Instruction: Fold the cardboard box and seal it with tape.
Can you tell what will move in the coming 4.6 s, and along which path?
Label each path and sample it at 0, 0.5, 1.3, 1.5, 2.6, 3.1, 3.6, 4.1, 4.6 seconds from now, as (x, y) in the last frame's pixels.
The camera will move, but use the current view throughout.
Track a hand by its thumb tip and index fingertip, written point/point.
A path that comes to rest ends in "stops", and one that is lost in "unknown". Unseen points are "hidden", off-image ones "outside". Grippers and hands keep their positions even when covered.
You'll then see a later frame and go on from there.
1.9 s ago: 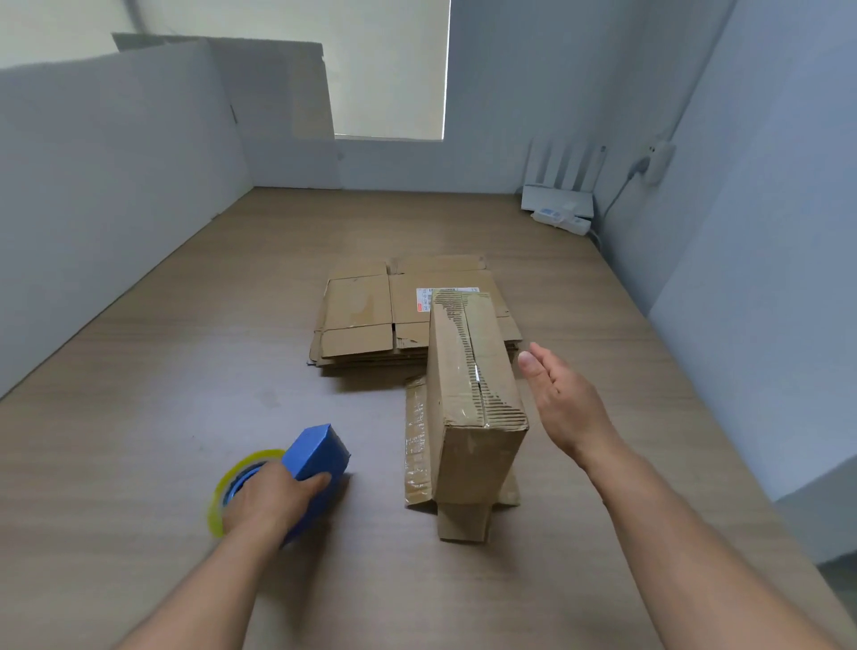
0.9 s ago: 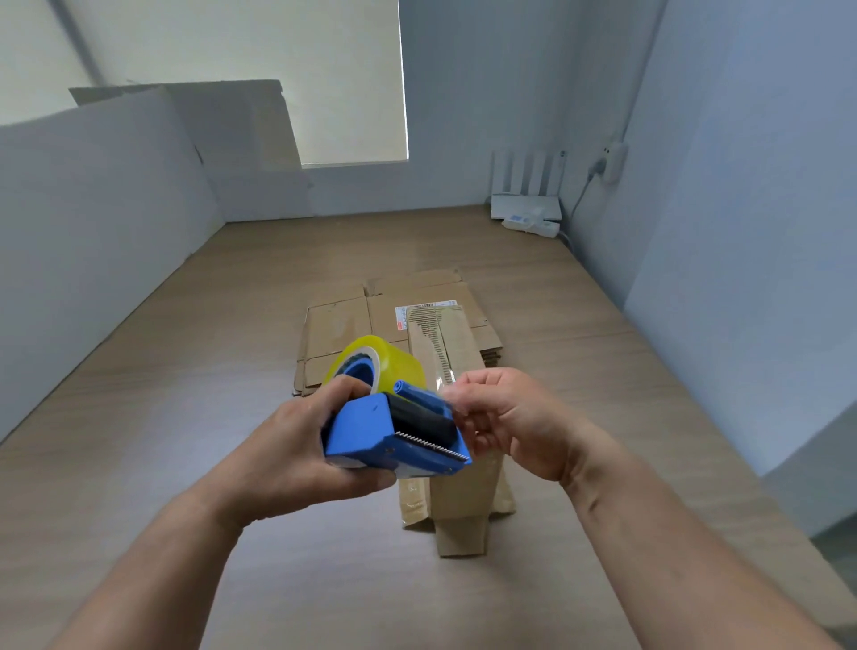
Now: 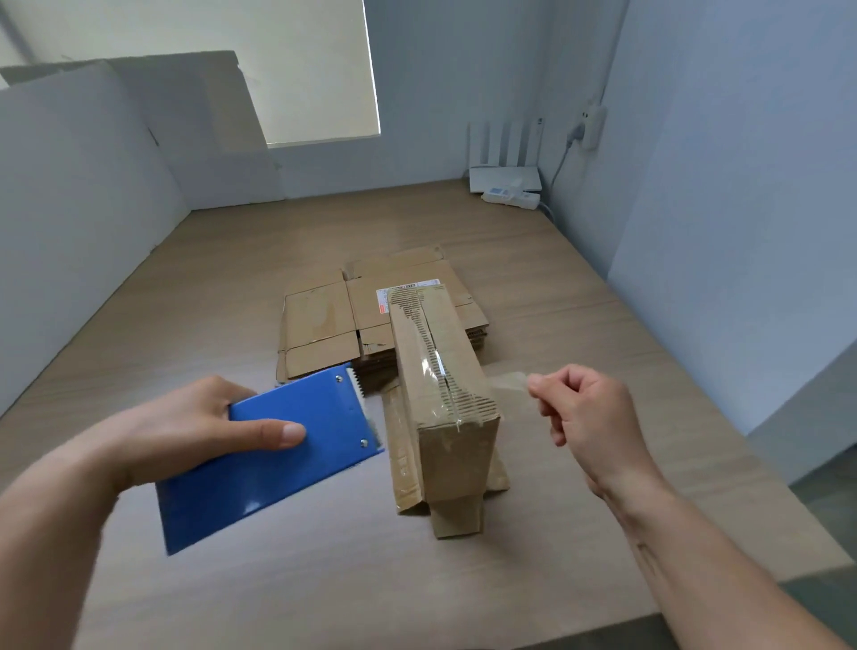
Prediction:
blue tape dispenser with yellow roll: (265, 462) (267, 472) (335, 479) (339, 483) (242, 564) stops
left hand: (297, 440)/(288, 441) (326, 412)/(268, 459) (381, 430)/(317, 450) (382, 428)/(321, 449) (457, 430)/(404, 381) (431, 390)/(399, 357) (443, 437)/(422, 363) (448, 458)/(433, 370) (400, 442)/(396, 400)
right hand: (530, 375)/(542, 402) (498, 396)/(514, 427) (434, 429)/(428, 383) (441, 431)/(432, 393) (453, 424)/(437, 382) (446, 379)/(472, 342) (441, 450)/(471, 379) (489, 428)/(467, 357) (493, 429)/(453, 375)

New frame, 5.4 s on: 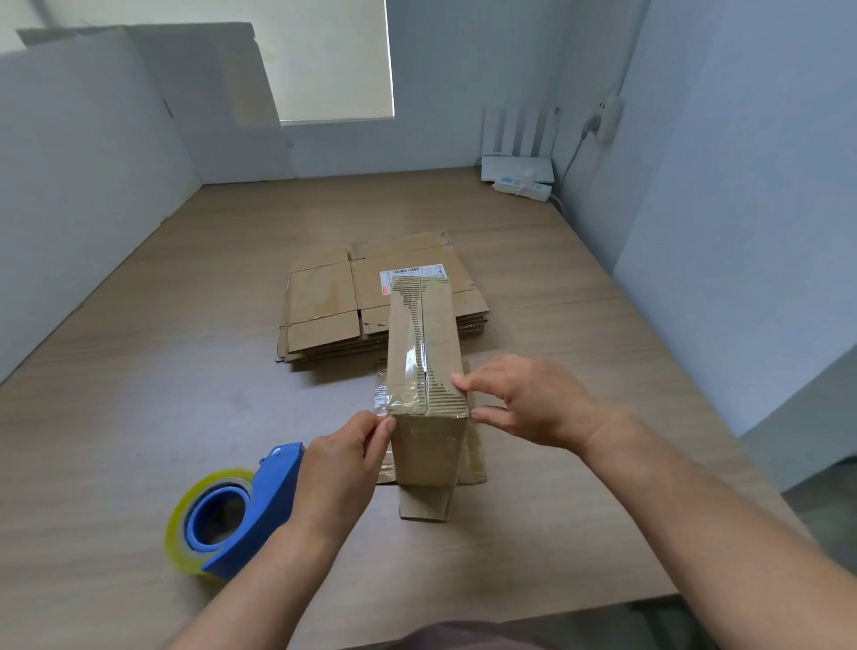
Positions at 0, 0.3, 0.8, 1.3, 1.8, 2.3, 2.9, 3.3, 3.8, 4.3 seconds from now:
narrow cardboard box: (428, 398) (424, 399) (424, 397) (426, 396) (425, 394) (423, 404) (448, 348) (428, 372) (415, 379) (439, 376)
left hand: (388, 420)/(384, 439) (386, 420)/(388, 438) (391, 414)/(402, 347) (399, 425)/(401, 376) (405, 427)/(399, 371) (376, 345)/(388, 358) (351, 294)/(402, 333) (398, 341)/(393, 341) (361, 397)/(367, 394) (407, 396)/(409, 413)
right hand: (463, 404)/(444, 366) (453, 416)/(447, 379) (446, 420)/(463, 390) (449, 425)/(459, 388) (447, 432)/(455, 375) (470, 335)/(450, 369) (527, 285)/(472, 300) (468, 330)/(456, 334) (474, 365)/(480, 391) (494, 373)/(517, 401)

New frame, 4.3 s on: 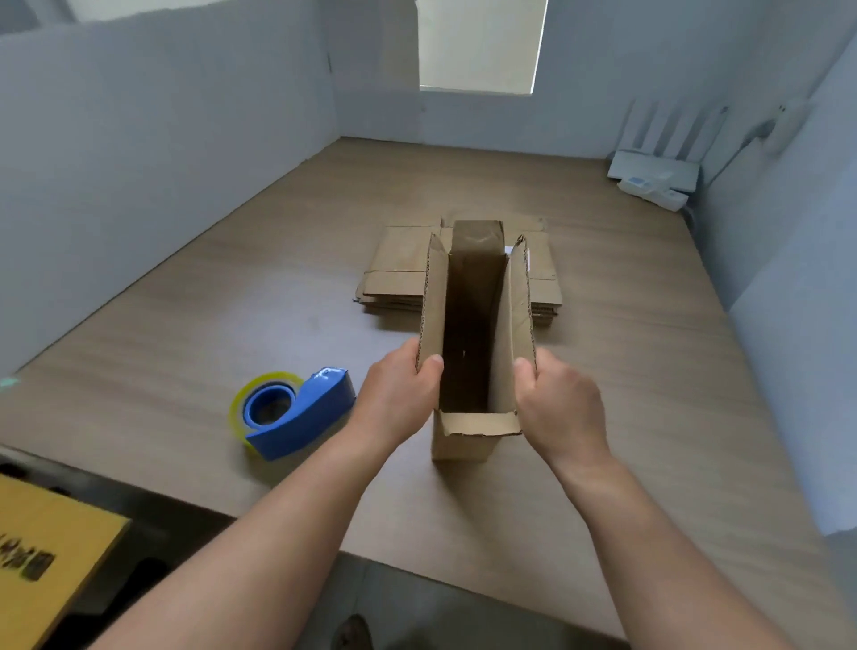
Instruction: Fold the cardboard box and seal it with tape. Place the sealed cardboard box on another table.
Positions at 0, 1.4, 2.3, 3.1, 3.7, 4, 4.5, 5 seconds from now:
narrow cardboard box: (473, 342) outside hidden hidden hidden hidden hidden hidden

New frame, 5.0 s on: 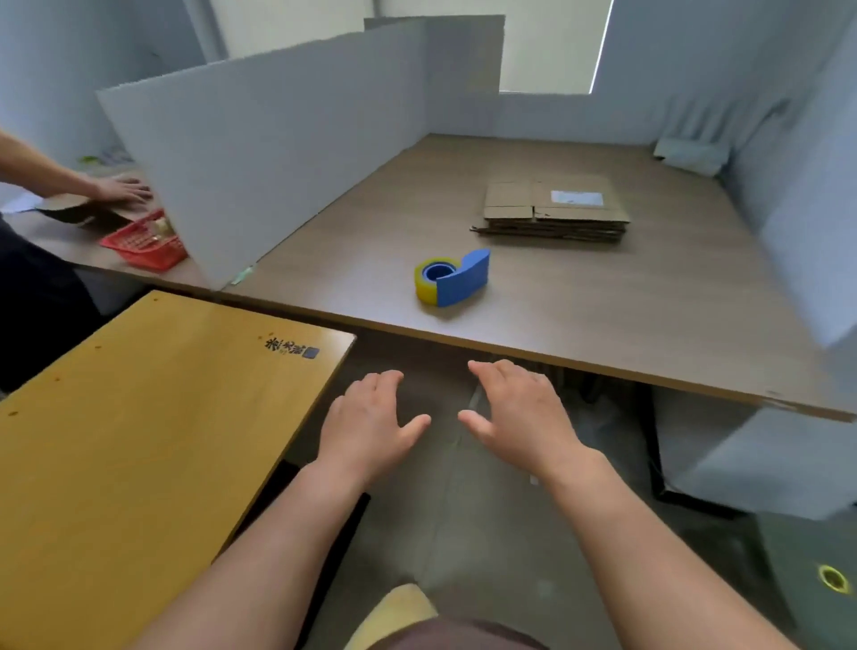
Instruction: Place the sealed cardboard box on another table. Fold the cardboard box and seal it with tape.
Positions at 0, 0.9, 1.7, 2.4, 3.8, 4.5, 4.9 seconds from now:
wide cardboard box with white shipping label: (553, 200) (553, 200) (545, 196) (557, 169) (585, 193) (579, 218) (581, 220)
left hand: (430, 407)/(400, 363) (511, 226)/(502, 197) (517, 219)/(493, 197) (506, 153)/(508, 165) (558, 166)/(550, 149) (549, 164)/(528, 186) (547, 168)/(539, 193)
right hand: (457, 405)/(469, 355) (544, 234)/(560, 213) (593, 228)/(620, 205) (613, 198)/(623, 193) (634, 169)/(669, 133) (638, 170)/(650, 178) (647, 170)/(629, 206)

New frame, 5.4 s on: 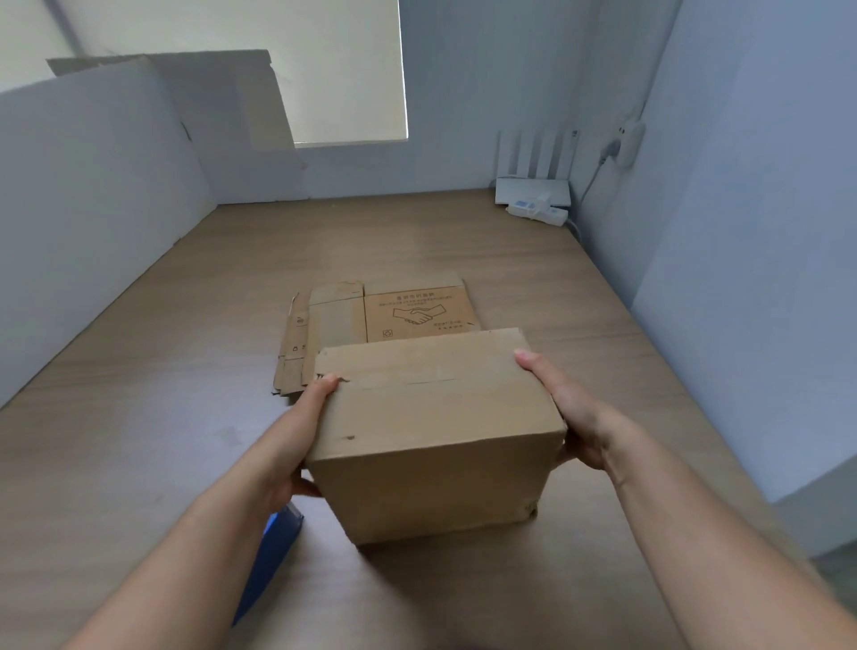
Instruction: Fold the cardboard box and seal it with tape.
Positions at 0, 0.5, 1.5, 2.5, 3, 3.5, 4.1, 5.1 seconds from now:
blue tape dispenser with yellow roll: (272, 556) (272, 556) (272, 556) (224, 555) (285, 384) (363, 440) (347, 419) (388, 397)
wide cardboard box with white shipping label: (435, 432) (437, 416) (398, 471) (397, 473) (399, 472) (402, 483) stops
left hand: (329, 372)/(343, 404) (328, 353)/(342, 376) (290, 410)/(295, 427) (278, 550)/(222, 566) (291, 397)/(263, 393) (375, 458)/(359, 427) (391, 404)/(345, 409) (447, 393)/(398, 391)
right hand: (514, 350)/(498, 393) (510, 334)/(491, 373) (461, 389)/(477, 379) (428, 417)/(428, 391) (428, 416)/(428, 390) (459, 407)/(451, 345) (451, 383)/(452, 395) (491, 406)/(497, 419)

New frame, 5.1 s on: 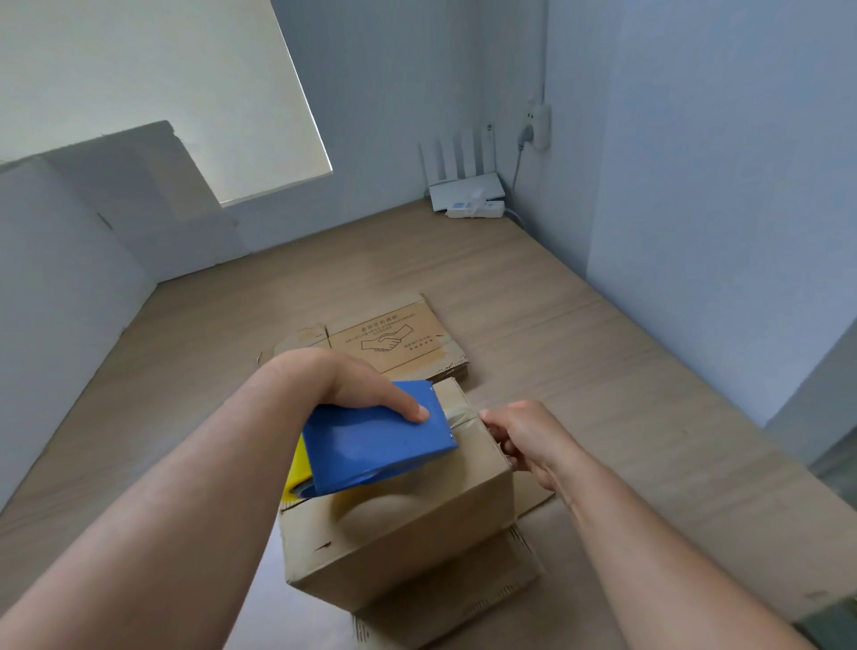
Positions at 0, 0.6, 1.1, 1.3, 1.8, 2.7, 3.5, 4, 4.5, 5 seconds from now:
blue tape dispenser with yellow roll: (371, 440) (359, 447) (114, 596) (140, 599) (158, 621) (224, 597) stops
wide cardboard box with white shipping label: (408, 512) (408, 512) (397, 509) (390, 510) (402, 506) (400, 505) (395, 508) (391, 499) (399, 496) (395, 504)
left hand: (427, 419)/(380, 430) (422, 421)/(380, 428) (169, 575)/(163, 581) (202, 565)/(189, 585) (202, 572)/(161, 590) (298, 479)/(257, 480) (420, 603)/(313, 550) (423, 574)/(305, 515) (424, 578)/(318, 516) (342, 592)/(298, 535)
right hand: (477, 415)/(486, 426) (465, 402)/(480, 428) (456, 403)/(477, 430) (455, 403)/(474, 430) (457, 401)/(477, 429) (457, 400)/(472, 426) (348, 446)/(383, 377) (385, 501)/(381, 425) (369, 519)/(347, 466) (423, 581)/(402, 543)

